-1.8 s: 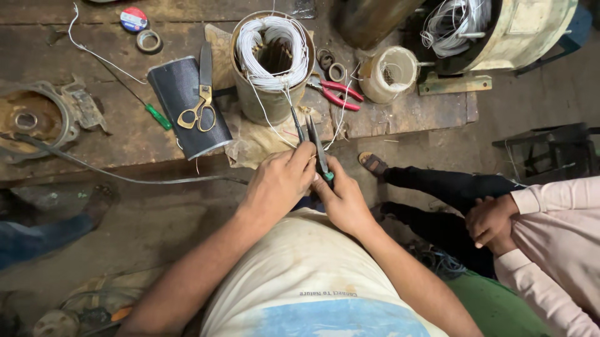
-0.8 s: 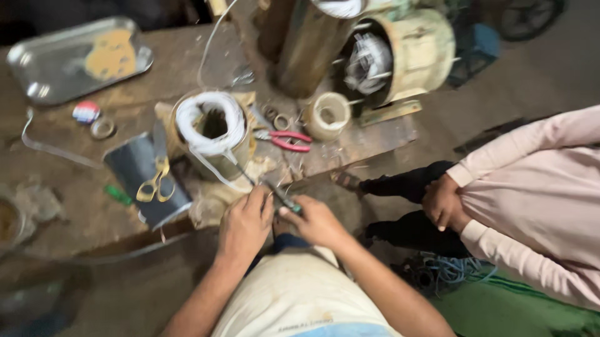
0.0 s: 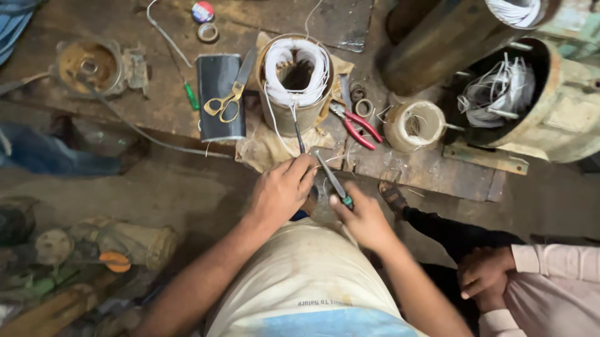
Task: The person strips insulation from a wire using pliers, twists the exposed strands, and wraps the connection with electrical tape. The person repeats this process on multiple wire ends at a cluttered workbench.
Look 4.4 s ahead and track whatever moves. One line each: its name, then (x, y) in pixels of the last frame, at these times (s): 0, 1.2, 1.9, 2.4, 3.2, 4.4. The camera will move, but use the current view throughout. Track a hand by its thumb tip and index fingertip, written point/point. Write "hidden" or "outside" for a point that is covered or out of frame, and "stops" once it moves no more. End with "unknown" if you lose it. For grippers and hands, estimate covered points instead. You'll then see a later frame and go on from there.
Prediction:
green-handled pliers: (335, 182) hidden hidden (350, 129) stops
dark cable lead with coloured ends: (300, 139) (254, 150) (266, 124) (274, 131) (275, 135) (289, 135)
white lead wire: (333, 158) hidden (274, 117) (287, 112) (301, 107) (324, 120)
left hand: (313, 171)/(309, 167) (250, 174)/(248, 163) (281, 158)/(270, 145) (285, 155)/(282, 148) (289, 168)/(287, 154) (299, 164)/(300, 154)
right hand: (334, 205)/(336, 199) (275, 152)/(256, 143) (284, 142)/(274, 131) (300, 149)/(294, 143) (312, 150)/(308, 137) (379, 106)/(376, 100)

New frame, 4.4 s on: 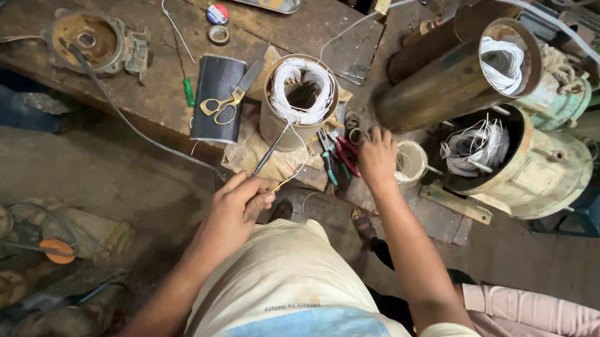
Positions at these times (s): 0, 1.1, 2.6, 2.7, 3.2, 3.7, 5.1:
black electrical tape roll: (357, 137) (358, 141) (300, 200) (299, 202) (303, 205) (297, 215) (333, 152)
dark cable lead with coloured ends: (264, 161) (272, 161) (279, 162) (275, 163) (270, 170) (264, 175) (239, 154)
white lead wire: (305, 154) (311, 153) (303, 162) (298, 166) (298, 166) (298, 166) (288, 155)
left hand: (271, 195)/(273, 184) (282, 195)/(279, 188) (281, 208)/(277, 204) (280, 211)/(275, 204) (291, 217)/(285, 199) (281, 211)/(274, 208) (277, 185)/(265, 159)
right hand: (361, 142)/(359, 135) (353, 131)/(360, 129) (296, 221)/(300, 212) (296, 225)/(299, 216) (300, 228)/(305, 219) (297, 236)/(300, 231) (352, 181)/(329, 177)

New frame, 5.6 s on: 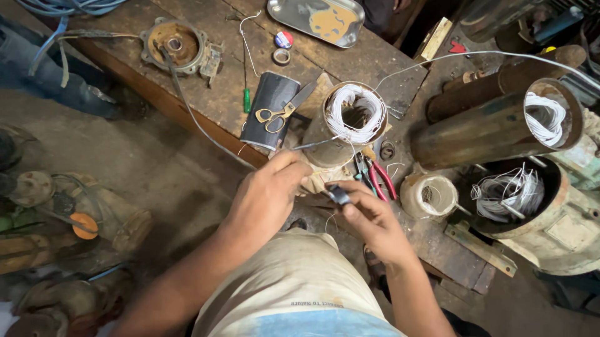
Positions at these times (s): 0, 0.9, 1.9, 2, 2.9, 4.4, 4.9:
black electrical tape roll: (338, 195) (325, 189) (318, 158) (317, 163) (325, 167) (321, 172) hidden
dark cable lead with coloured ends: (302, 147) (307, 150) (310, 151) (315, 152) (305, 142) (310, 145) (315, 144)
left hand: (297, 178)/(310, 168) (312, 179)/(315, 171) (323, 175)/(313, 176) (323, 177)/(316, 175) (311, 166)/(306, 162) (319, 170)/(309, 160) (333, 170)/(327, 165)
right hand: (342, 208)/(335, 213) (331, 210)/(324, 204) (348, 184)/(355, 163) (324, 191)/(325, 169) (341, 169)/(341, 175) (326, 182)/(326, 183) (331, 185)/(330, 172)

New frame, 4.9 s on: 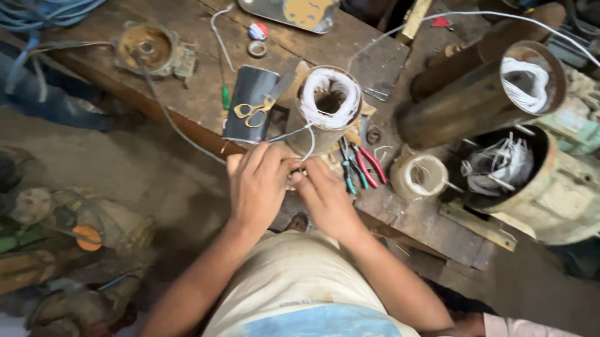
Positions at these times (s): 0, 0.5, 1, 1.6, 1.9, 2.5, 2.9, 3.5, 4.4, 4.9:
strip of black rubber tape: hidden hidden hidden hidden hidden (230, 130) (219, 126) (230, 145) (218, 165) (322, 193)
dark cable lead with coloured ends: (278, 138) (286, 144) (282, 158) stops
white lead wire: (312, 144) (307, 141) (307, 151) (300, 154) stops
left hand: (297, 162)/(291, 158) (298, 159)/(294, 159) (287, 188)/(288, 178) (270, 91)/(277, 85) (246, 68)/(254, 57) (218, 129)/(225, 124) (214, 136)/(221, 140) (222, 143)/(230, 148) (232, 170)/(230, 160) (268, 157)/(268, 149)
right hand: (299, 178)/(298, 165) (315, 279)/(307, 282) (360, 155)/(364, 141) (321, 183)/(324, 175) (309, 172)/(311, 164) (234, 141)/(240, 123) (215, 134)/(216, 117) (231, 153)/(237, 142) (243, 176)/(253, 172) (335, 210)/(331, 209)

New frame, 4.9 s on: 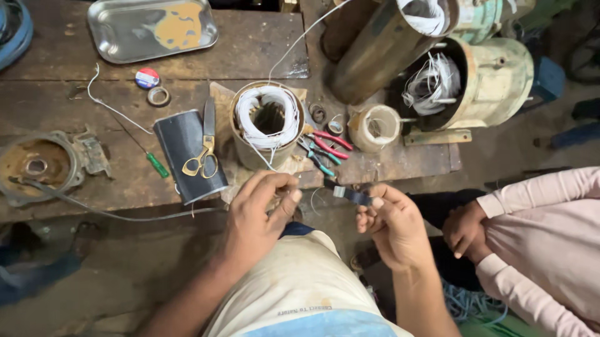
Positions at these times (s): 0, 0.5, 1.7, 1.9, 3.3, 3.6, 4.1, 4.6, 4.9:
strip of black rubber tape: (352, 195) (389, 192) (418, 213) (395, 215) (396, 176) (387, 161) (340, 186) (325, 180) (330, 186)
dark cable lead with coloured ends: (273, 176) (273, 176) (273, 176) (273, 176) (268, 169) (276, 171) (277, 172) (283, 162) (282, 164)
white lead wire: (266, 164) (266, 164) (266, 164) (266, 164) (308, 141) (322, 145) (316, 144) (318, 139) (319, 138)
left hand: (299, 198)/(293, 191) (402, 212)/(398, 199) (425, 220)/(414, 215) (391, 220)/(386, 218) (318, 211)/(309, 202) (325, 213)/(324, 202) (324, 209)/(324, 196) (330, 201)/(320, 181) (331, 197)/(322, 185)
right hand: (374, 203)/(370, 203) (390, 204)/(386, 200) (418, 214)/(420, 209) (404, 214)/(404, 213) (396, 139)/(379, 131) (393, 142)/(376, 137) (345, 188)/(339, 187) (328, 184)/(326, 184) (330, 184)/(327, 187)

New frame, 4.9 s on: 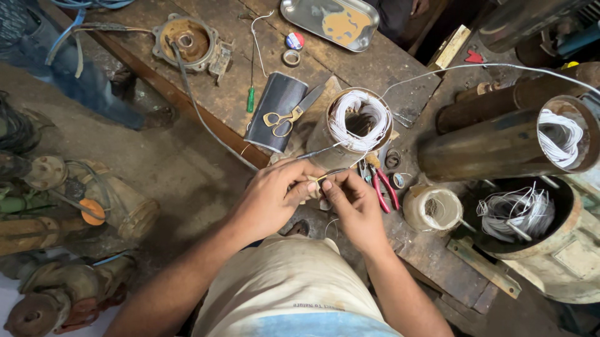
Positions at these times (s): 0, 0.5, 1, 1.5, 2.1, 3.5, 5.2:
strip of black rubber tape: (323, 183) (325, 184) (326, 198) (328, 228) (310, 153) (312, 137) hidden
dark cable lead with coloured ends: (309, 155) (310, 155) (307, 156) (303, 157) (286, 174) (310, 111) hidden
left hand: (315, 185)/(317, 171) (315, 186)/(319, 171) (319, 189)/(318, 179) (311, 196)/(315, 188) (320, 203)/(320, 184) (298, 156)/(296, 149) unknown
right hand: (327, 185)/(323, 187) (328, 184)/(326, 186) (340, 186)/(340, 183) (332, 201)/(330, 200) (317, 177)/(326, 171) (344, 140)/(337, 112) (558, 204)/(542, 191)

